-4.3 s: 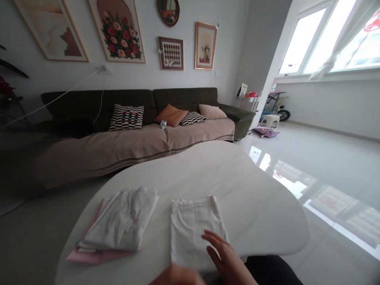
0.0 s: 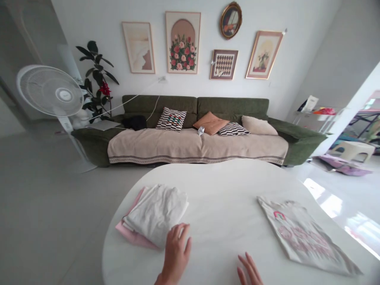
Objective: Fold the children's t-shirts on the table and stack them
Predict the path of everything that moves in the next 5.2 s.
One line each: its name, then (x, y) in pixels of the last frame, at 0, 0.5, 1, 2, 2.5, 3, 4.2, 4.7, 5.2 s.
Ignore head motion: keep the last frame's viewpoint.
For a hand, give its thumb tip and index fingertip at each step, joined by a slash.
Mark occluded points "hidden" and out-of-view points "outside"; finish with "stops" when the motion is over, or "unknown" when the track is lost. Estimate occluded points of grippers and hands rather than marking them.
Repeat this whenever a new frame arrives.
grey t-shirt with blue print: (158, 212) (179, 205) (230, 254) (197, 259) outside (227, 279) (221, 233) (227, 236) (221, 217)
left hand: (188, 239)/(191, 228) (195, 228)/(197, 230) outside/(224, 279) (197, 218)/(199, 209) outside (188, 237)/(169, 238) unknown
right hand: (244, 266)/(242, 254) (239, 274)/(236, 264) unknown

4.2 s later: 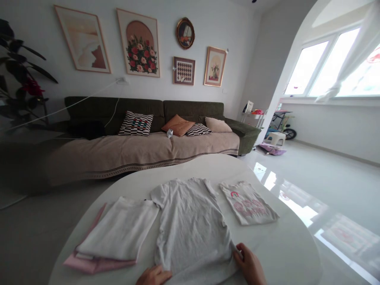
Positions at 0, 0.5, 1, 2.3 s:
grey t-shirt with blue print: (191, 226) (196, 226) (191, 211) (194, 207)
right hand: (236, 248)/(237, 254) (240, 247)/(243, 254) (217, 196)/(220, 199) (199, 214)/(202, 204)

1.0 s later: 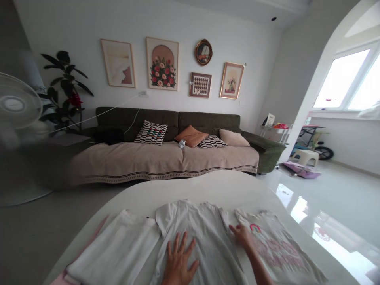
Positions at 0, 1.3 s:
left hand: (199, 263)/(196, 240) (198, 225)/(196, 212)
right hand: (233, 226)/(235, 231) (208, 248)/(213, 234)

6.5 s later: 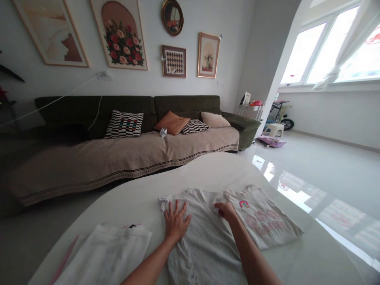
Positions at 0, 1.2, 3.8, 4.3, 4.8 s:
grey t-shirt with blue print: (201, 236) (199, 238) (195, 251) (196, 266) outside
left hand: (190, 216)/(186, 203) (189, 217)/(186, 203) (206, 213)/(194, 199) unknown

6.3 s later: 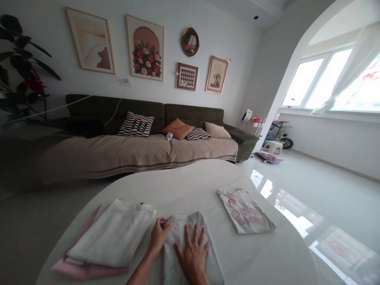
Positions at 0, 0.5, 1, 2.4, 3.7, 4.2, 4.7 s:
grey t-shirt with blue print: (190, 247) (188, 241) (210, 255) (226, 256) (245, 208) stops
left hand: (170, 225)/(165, 221) (187, 235)/(190, 224) (189, 243)/(188, 234) unknown

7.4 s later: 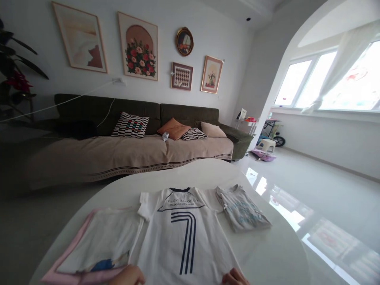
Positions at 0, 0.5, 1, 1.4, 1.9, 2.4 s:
white number 7 jersey: hidden (182, 234) (184, 225) (181, 225) (182, 225) (183, 235)

